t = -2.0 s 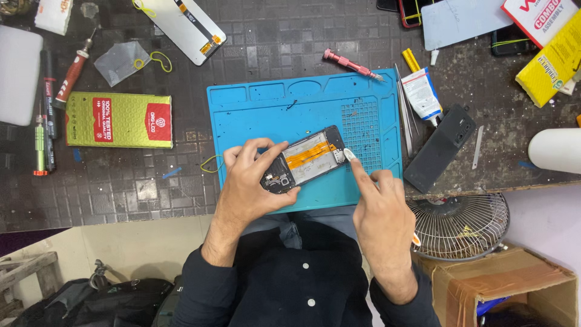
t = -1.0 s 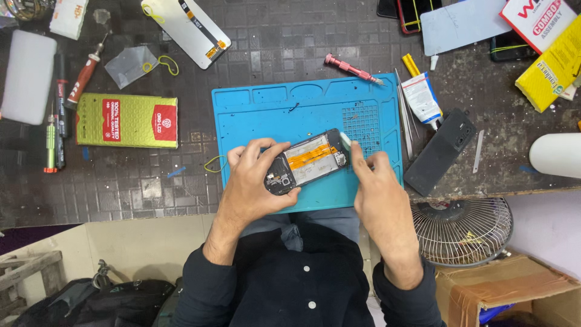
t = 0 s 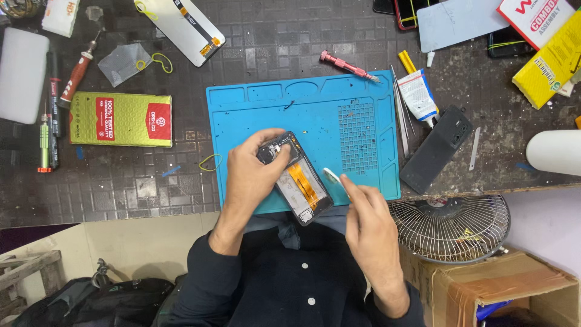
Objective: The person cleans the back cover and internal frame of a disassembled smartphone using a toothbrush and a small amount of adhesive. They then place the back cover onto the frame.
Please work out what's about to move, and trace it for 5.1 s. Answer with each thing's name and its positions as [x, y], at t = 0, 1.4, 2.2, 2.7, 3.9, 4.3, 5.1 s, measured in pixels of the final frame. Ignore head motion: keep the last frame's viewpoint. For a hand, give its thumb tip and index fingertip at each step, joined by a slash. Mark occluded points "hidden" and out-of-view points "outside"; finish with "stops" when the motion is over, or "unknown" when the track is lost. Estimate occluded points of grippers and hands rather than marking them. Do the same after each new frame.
white and orange toothbrush: [361, 207] [355, 188] [366, 213] [460, 101] [490, 79] stops
large metal tweezers: [401, 116] [401, 116] [401, 116] [401, 116] [407, 154] [346, 189] [339, 205]
right hand: [352, 207]/[345, 177] [342, 193]/[327, 167] [353, 218]/[337, 193] [447, 130]/[473, 107] [410, 156]/[424, 155] [336, 183]/[338, 171] [325, 194]/[333, 192]

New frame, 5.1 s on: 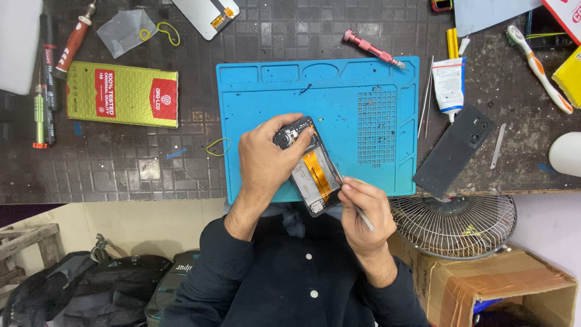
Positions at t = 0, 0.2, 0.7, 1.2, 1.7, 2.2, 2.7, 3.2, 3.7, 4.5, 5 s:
opened smartphone frame with orange flex cable: [309, 166] [308, 166] [308, 166] [308, 167] [310, 165] [308, 167] [308, 167] [309, 166] [310, 165] [309, 166] [306, 136]
large metal tweezers: [353, 200] [351, 199] [351, 204] [345, 196] [363, 220] [333, 178] [351, 200] [354, 208] [366, 229] [369, 221] [409, 206]
left hand: [309, 130]/[300, 116] [309, 130]/[300, 115] [309, 131]/[298, 117] [309, 130]/[300, 115] [310, 130]/[299, 116] [309, 131]/[300, 115] [309, 130]/[300, 115] [309, 130]/[299, 115] [310, 129]/[299, 114] [308, 129]/[299, 114] [273, 122]/[255, 93]
right hand: [337, 186]/[346, 185] [337, 185]/[344, 183] [335, 191]/[347, 191] [331, 182]/[339, 182] [350, 207]/[358, 209] [327, 169]/[327, 169] [343, 186]/[345, 189] [342, 198]/[345, 198] [354, 218]/[356, 216] [355, 213]/[364, 212] [408, 204]/[416, 202]

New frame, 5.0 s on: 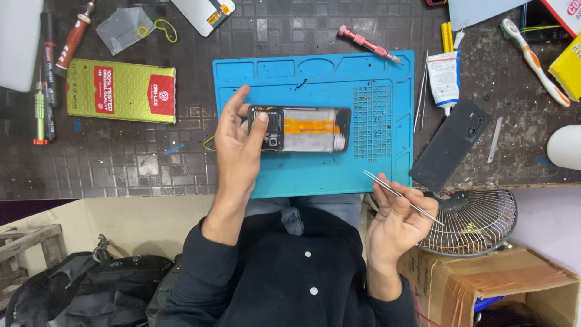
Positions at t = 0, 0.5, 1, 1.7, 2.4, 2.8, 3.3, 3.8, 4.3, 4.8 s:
opened smartphone frame with orange flex cable: [300, 129] [306, 136] [310, 132] [312, 131] [309, 135] [311, 135] [310, 135] [309, 135] [306, 136] [305, 141]
large metal tweezers: [403, 197] [397, 181] [400, 162] [389, 165] [356, 168] [348, 165] [335, 168] [320, 168] [357, 158] [490, 111]
left hand: [265, 116]/[247, 87] [284, 151]/[283, 124] [283, 134]/[283, 111] [284, 133]/[285, 113] [285, 133]/[286, 116] [283, 135]/[286, 122] [282, 135]/[285, 123] [282, 135]/[284, 123] [280, 137]/[284, 124] [269, 142]/[275, 132]
right hand: [403, 196]/[411, 194] [387, 177]/[400, 173] [395, 157]/[403, 155] [372, 155]/[383, 155] [349, 161]/[358, 158] [340, 161]/[347, 160] [323, 163]/[333, 162] [309, 164]/[317, 163] [346, 153]/[351, 141] [436, 103]/[470, 81]

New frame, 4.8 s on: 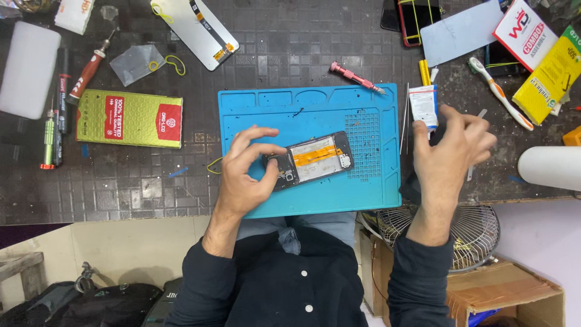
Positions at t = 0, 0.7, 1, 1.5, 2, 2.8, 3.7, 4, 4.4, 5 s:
blue and white T-7000 glue tube: [423, 107] [369, 167] [351, 164] [391, 168] [350, 169] [285, 158] [283, 156] [284, 156] [284, 164] [285, 176]
left hand: [273, 162]/[280, 153] [304, 191]/[295, 145] [272, 165]/[267, 136] [301, 181]/[286, 143] [283, 197]/[267, 153] stops
right hand: [421, 128]/[448, 109] [359, 167]/[361, 155] [376, 159]/[340, 147] [410, 166]/[383, 158] [357, 162]/[345, 161] [297, 161]/[279, 150] [294, 154]/[277, 144] [296, 158]/[278, 147] [295, 165]/[279, 152] [294, 173]/[281, 162]

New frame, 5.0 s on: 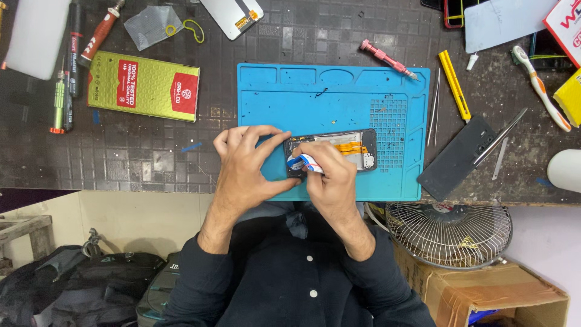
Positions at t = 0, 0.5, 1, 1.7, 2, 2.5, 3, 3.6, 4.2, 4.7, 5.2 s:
blue and white T-7000 glue tube: [305, 163] [305, 171] [314, 171] [335, 170] [345, 170] [360, 171] [378, 171] [398, 171] [398, 163] [396, 151] [395, 135]
right hand: [312, 160]/[300, 148] [315, 169]/[301, 156] [323, 170]/[310, 157] [341, 170]/[330, 157] [352, 173]/[340, 156] [365, 172]/[355, 157] [385, 173]/[374, 158] [403, 172]/[394, 159] [403, 162]/[395, 149] [403, 153]/[395, 137] [402, 139]/[394, 122]

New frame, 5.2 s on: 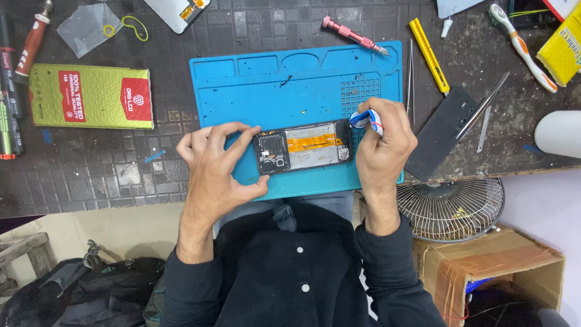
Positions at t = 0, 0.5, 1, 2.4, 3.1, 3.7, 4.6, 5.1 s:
opened smartphone frame with orange flex cable: [302, 147] [302, 149] [290, 145] [291, 147] [292, 144] stops
blue and white T-7000 glue tube: [368, 119] [369, 111] [365, 152] [290, 87] [296, 87] [309, 105] [343, 147] [356, 165]
left hand: [266, 183]/[259, 135] [264, 180]/[260, 133] [260, 156]/[227, 114] [313, 205]/[248, 122] [313, 195]/[253, 121] stops
right hand: [377, 121]/[365, 105] [378, 112]/[366, 100] [368, 143]/[361, 141] [300, 84]/[278, 75] [310, 89]/[284, 74] [320, 106]/[300, 89] [350, 141]/[333, 132] [362, 156]/[348, 149]

